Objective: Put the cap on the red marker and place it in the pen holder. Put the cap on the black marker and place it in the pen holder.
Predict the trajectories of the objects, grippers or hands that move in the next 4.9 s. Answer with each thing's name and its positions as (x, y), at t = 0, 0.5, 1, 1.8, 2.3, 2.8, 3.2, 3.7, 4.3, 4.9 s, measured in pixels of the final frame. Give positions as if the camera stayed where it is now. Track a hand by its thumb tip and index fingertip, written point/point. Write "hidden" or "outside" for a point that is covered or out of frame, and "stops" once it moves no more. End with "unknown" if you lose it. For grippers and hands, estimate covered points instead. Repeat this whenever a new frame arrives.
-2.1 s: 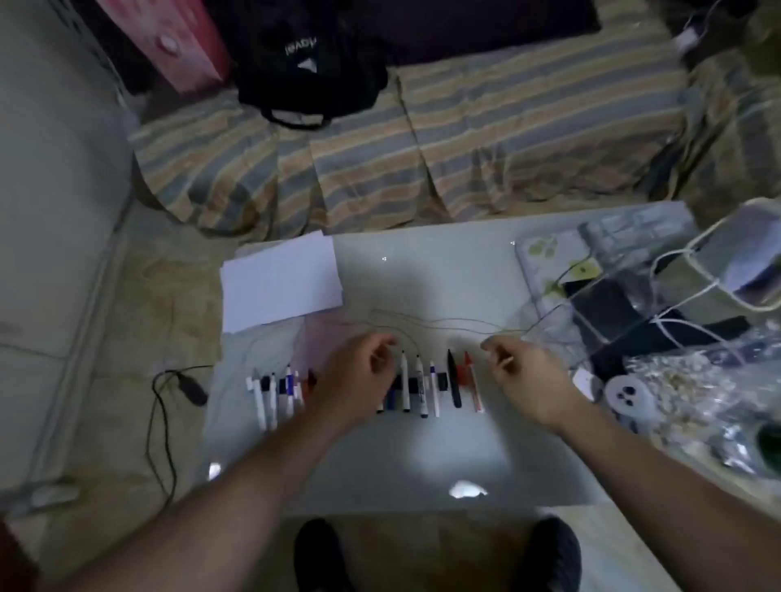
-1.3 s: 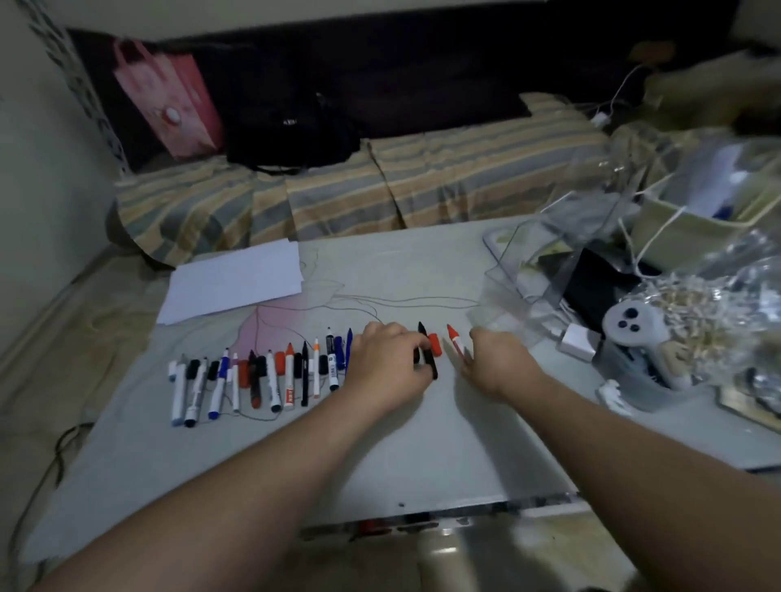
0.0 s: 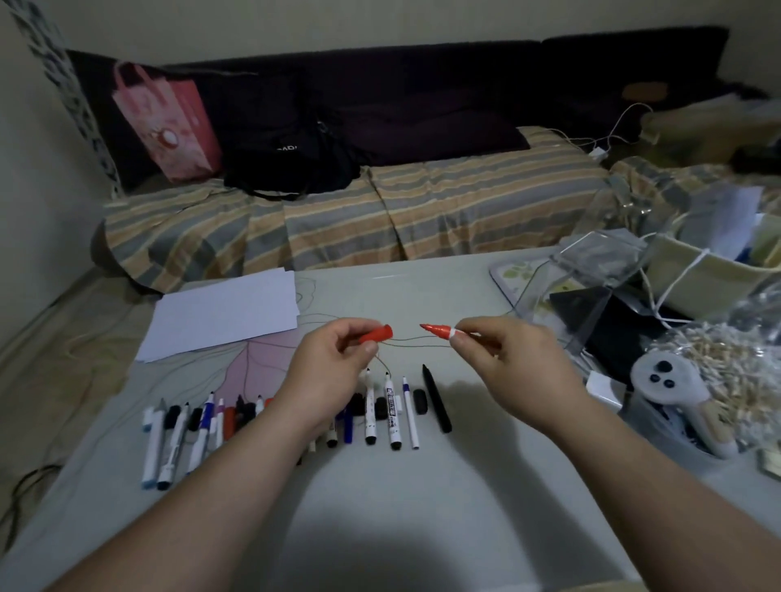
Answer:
red marker: (461, 336) (419, 341) (416, 348) (493, 313) (549, 362) (526, 370) stops
red marker cap: (377, 334) (354, 332) (387, 345) (482, 278) (549, 322) (517, 341) stops
all-black marker: (437, 399) (437, 399) (437, 399) (437, 399) (437, 399) (437, 399) (448, 391) (454, 330) (420, 353) (431, 357)
black marker cap: (420, 402) (420, 402) (420, 402) (420, 402) (420, 402) (423, 407) (426, 411) (386, 344) (384, 356) (397, 352)
left hand: (373, 344)/(382, 326) (349, 332)/(363, 318) (377, 332)/(381, 358) (414, 331)/(417, 324) (416, 376)/(430, 370) (432, 394)/(424, 386) (429, 410)/(425, 399) (392, 360)/(391, 344) (394, 363)/(403, 340) (396, 347)/(409, 349)
right hand: (456, 334)/(456, 342) (412, 341)/(413, 335) (404, 347)/(407, 344) (479, 306)/(476, 253) (542, 322)/(556, 322) (457, 377)/(452, 383) (452, 414)/(456, 408) (451, 337)/(440, 326) (417, 354)/(425, 350) (411, 353)/(410, 346)

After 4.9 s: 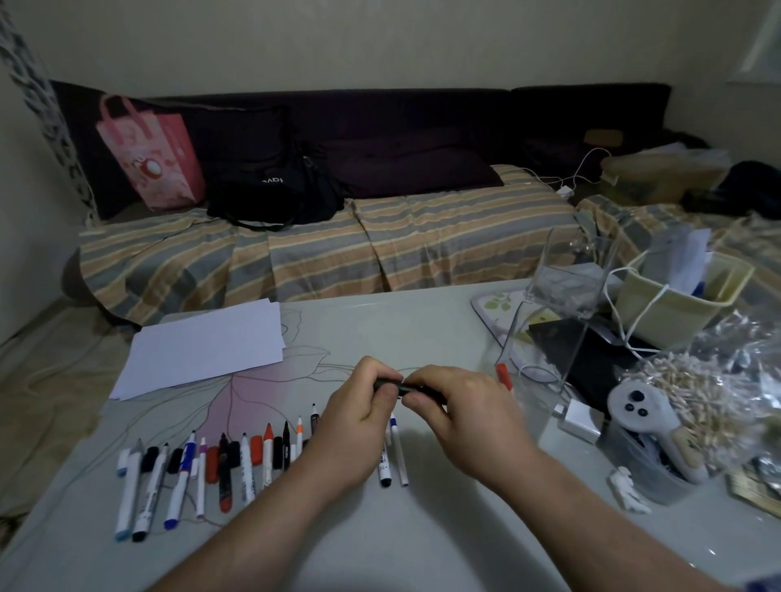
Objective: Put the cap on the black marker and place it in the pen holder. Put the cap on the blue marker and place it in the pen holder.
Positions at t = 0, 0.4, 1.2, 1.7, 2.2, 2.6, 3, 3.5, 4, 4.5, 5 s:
all-black marker: (425, 392) (444, 375) (534, 412) (527, 400) stops
black marker cap: (389, 386) (432, 351) (534, 376) (517, 363) stops
thin white and blue marker: (399, 452) (399, 452) (399, 452) (399, 452) (422, 413) (428, 415) (442, 391) (425, 377) (427, 386) (421, 391) (568, 343)
small white marker cap: (388, 438) (388, 438) (388, 438) (388, 438) (391, 425) (394, 414) (397, 403) (373, 377) (392, 384) (402, 389) (560, 318)
left hand: (389, 382)/(402, 383) (415, 364)/(407, 348) (430, 431)/(440, 433) (358, 409)/(373, 406) (387, 431)/(382, 416) (398, 436)/(391, 424) (395, 405)/(403, 405) (370, 383)/(375, 374) (384, 386)/(391, 381) (393, 387)/(402, 386) (429, 420)/(437, 408)
right hand: (405, 388)/(403, 381) (429, 385)/(423, 332) (537, 371)/(543, 378) (418, 439)/(404, 434) (429, 449)/(428, 449) (445, 452)/(439, 433) (456, 429)/(430, 411) (425, 378)/(423, 376) (422, 383)/(422, 381) (409, 388)/(413, 390) (547, 325)/(570, 278)

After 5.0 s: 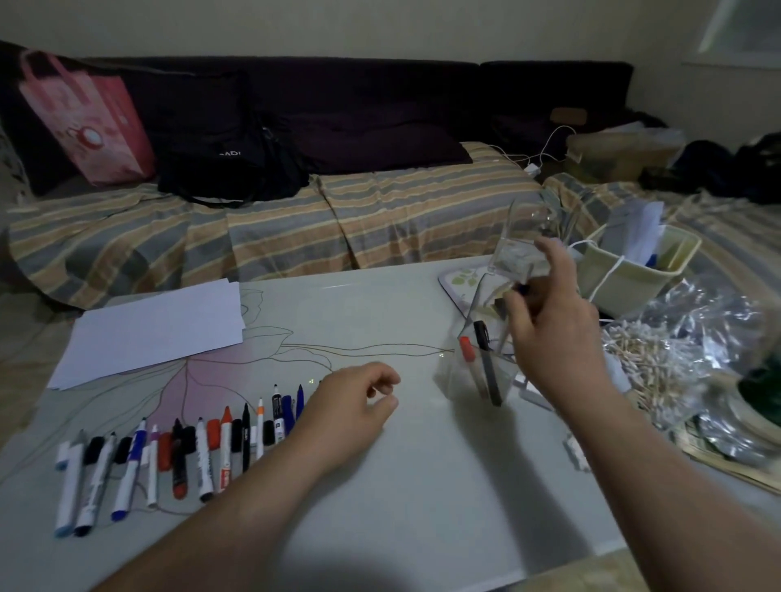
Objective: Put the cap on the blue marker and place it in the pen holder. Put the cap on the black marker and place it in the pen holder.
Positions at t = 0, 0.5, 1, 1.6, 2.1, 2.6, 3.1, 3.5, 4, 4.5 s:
white marker with black tip: (350, 426) (350, 426) (350, 426) (391, 404) (416, 382) (393, 346) (388, 357) (387, 363) (405, 362) (504, 338)
black marker cap: (334, 420) (334, 420) (334, 420) (334, 416) (360, 387) (337, 360) (344, 359) (355, 364) (377, 362) (495, 309)
left hand: (392, 395)/(400, 382) (451, 448)/(466, 429) (337, 384)/(350, 384) (338, 412)/(333, 397) (377, 388)/(360, 390) (332, 367)/(347, 349) (337, 360)/(351, 341) (356, 366)/(355, 367) (382, 364)/(383, 360) (385, 420)/(391, 415)
right hand: (508, 294)/(530, 246) (491, 344)/(498, 342) (450, 350)/(433, 337) (377, 433)/(386, 430) (408, 397)/(411, 396) (400, 345)/(404, 338) (388, 360)/(390, 355) (377, 374)/(391, 364) (396, 368)/(402, 355) (493, 332)/(493, 297)

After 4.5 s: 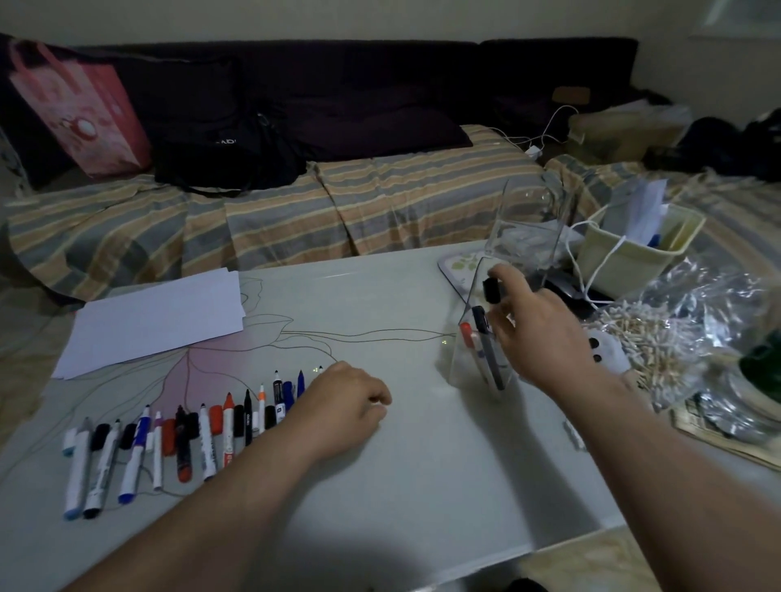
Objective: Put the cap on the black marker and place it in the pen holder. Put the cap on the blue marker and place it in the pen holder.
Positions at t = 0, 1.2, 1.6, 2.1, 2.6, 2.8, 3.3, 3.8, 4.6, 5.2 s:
white marker with black tip: (502, 320) (488, 364) (488, 364) (488, 364) (488, 364) (488, 364) (488, 364) hidden hidden hidden
black marker cap: (492, 290) (481, 336) (481, 336) (481, 336) (481, 336) (481, 336) (481, 336) hidden hidden hidden
white marker with black tip: hidden (368, 381) (403, 354) (393, 337) (385, 350) (379, 355) (378, 361) (452, 308) (490, 359) (487, 361)
black marker cap: hidden (318, 404) (344, 357) (343, 361) (345, 354) (348, 358) (358, 360) (440, 275) (482, 319) (480, 318)
left hand: (384, 403)/(390, 399) (326, 405)/(319, 389) (339, 357)/(355, 349) (351, 376)/(350, 348) (352, 363)/(358, 339) (353, 364)/(353, 361) (357, 363)/(351, 371) (393, 369)/(390, 345) (419, 397)/(429, 394) (260, 388)/(277, 381)
right hand: (491, 313)/(490, 278) (372, 411)/(376, 404) (407, 377)/(411, 355) (395, 339)/(396, 336) (383, 355)/(382, 342) (374, 361)/(376, 351) (366, 367)/(382, 366) (441, 299)/(443, 284) (515, 334)/(488, 322) (314, 435)/(301, 425)

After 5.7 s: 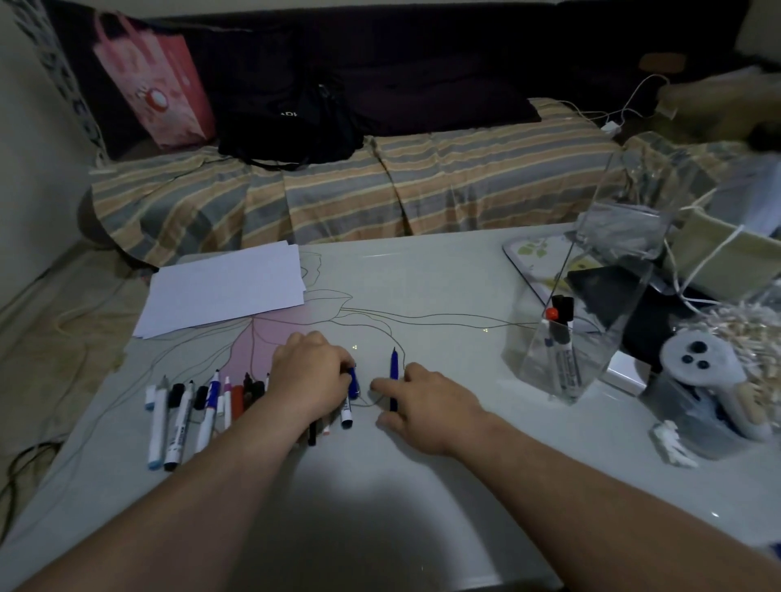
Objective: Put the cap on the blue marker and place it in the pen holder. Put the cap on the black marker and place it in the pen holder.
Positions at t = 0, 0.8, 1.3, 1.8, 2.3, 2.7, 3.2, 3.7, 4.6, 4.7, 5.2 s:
all-blue marker: (394, 378) (450, 328) (436, 345) (441, 333) (544, 304) (599, 336) (586, 347) (574, 356) stops
blue marker cap: (353, 382) (381, 347) (399, 345) (419, 333) (530, 264) (598, 291) (584, 301) (570, 311) stops
white marker with black label: (347, 411) (347, 411) (347, 411) (347, 411) (347, 411) (347, 411) (347, 411) (347, 411) (454, 338) (454, 343) (468, 320)
black marker cap: (334, 393) (334, 393) (334, 393) (334, 393) (334, 393) (334, 393) (334, 393) (334, 393) (373, 347) (370, 348) (389, 333)
left hand: (347, 367)/(353, 357) (381, 352)/(390, 341) (402, 350)/(414, 337) (412, 333)/(415, 338) (448, 331)/(445, 302) (532, 381)/(544, 379) (456, 382)/(469, 382) (324, 387)/(327, 369) (363, 348)/(391, 341) (359, 346)/(381, 343) (374, 328)/(395, 333)
right hand: (380, 416)/(379, 393) (453, 333)/(445, 334) (426, 343)/(430, 342) (425, 338)/(428, 333) (534, 298)/(526, 275) (596, 315)/(595, 274) (558, 317)/(541, 287) (349, 425)/(337, 414) (478, 361)/(454, 319) (476, 363)/(444, 329) (459, 324)/(456, 314)

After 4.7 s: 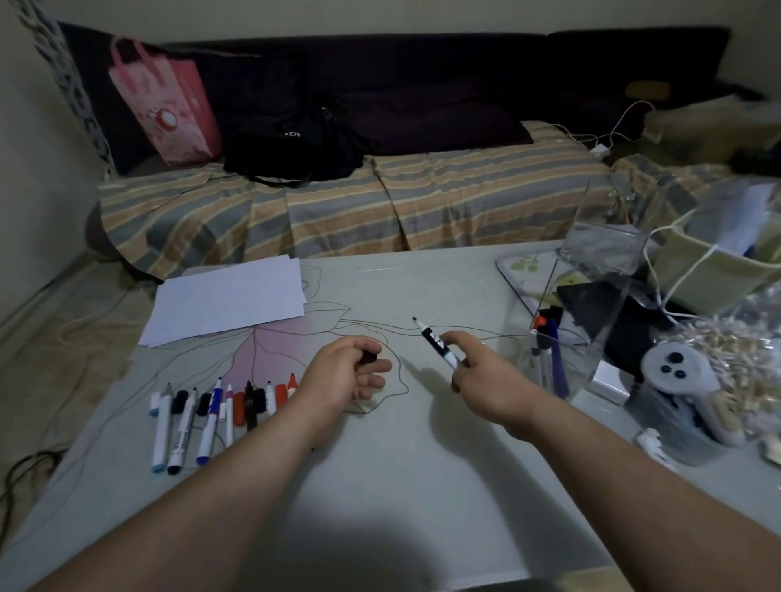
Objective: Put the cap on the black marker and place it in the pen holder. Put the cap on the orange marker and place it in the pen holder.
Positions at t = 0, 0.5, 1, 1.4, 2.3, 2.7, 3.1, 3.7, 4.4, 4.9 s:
white marker with black label: (442, 348) (447, 327) (436, 343) (428, 348) (592, 288) (554, 360) hidden hidden hidden hidden
black marker cap: (367, 356) (386, 342) (388, 341) (402, 349) (598, 251) (555, 316) hidden hidden hidden hidden
thin white and orange marker: (330, 403) (330, 403) (330, 403) (330, 403) (330, 403) (330, 403) (330, 401) (329, 400) (408, 391) (435, 347)
small white marker cap: (325, 403) (325, 403) (325, 403) (325, 403) (325, 403) (325, 403) hidden hidden (336, 393) (366, 358)
left hand: (357, 354)/(378, 351) (371, 337)/(391, 342) (377, 343)/(390, 334) (401, 353)/(397, 356) (476, 389)/(480, 370) (489, 425)/(494, 420) (381, 394)/(392, 393) (316, 395)/(317, 385) (337, 398)/(334, 390) (371, 361)/(373, 350)
right hand: (467, 371)/(437, 339) (451, 333)/(448, 325) (443, 347)/(444, 338) (420, 359)/(430, 350) (579, 284)/(599, 227) (568, 332)/(560, 343) (440, 360)/(423, 354) (345, 417)/(348, 416) (422, 408)/(422, 389) (431, 352)/(423, 355)

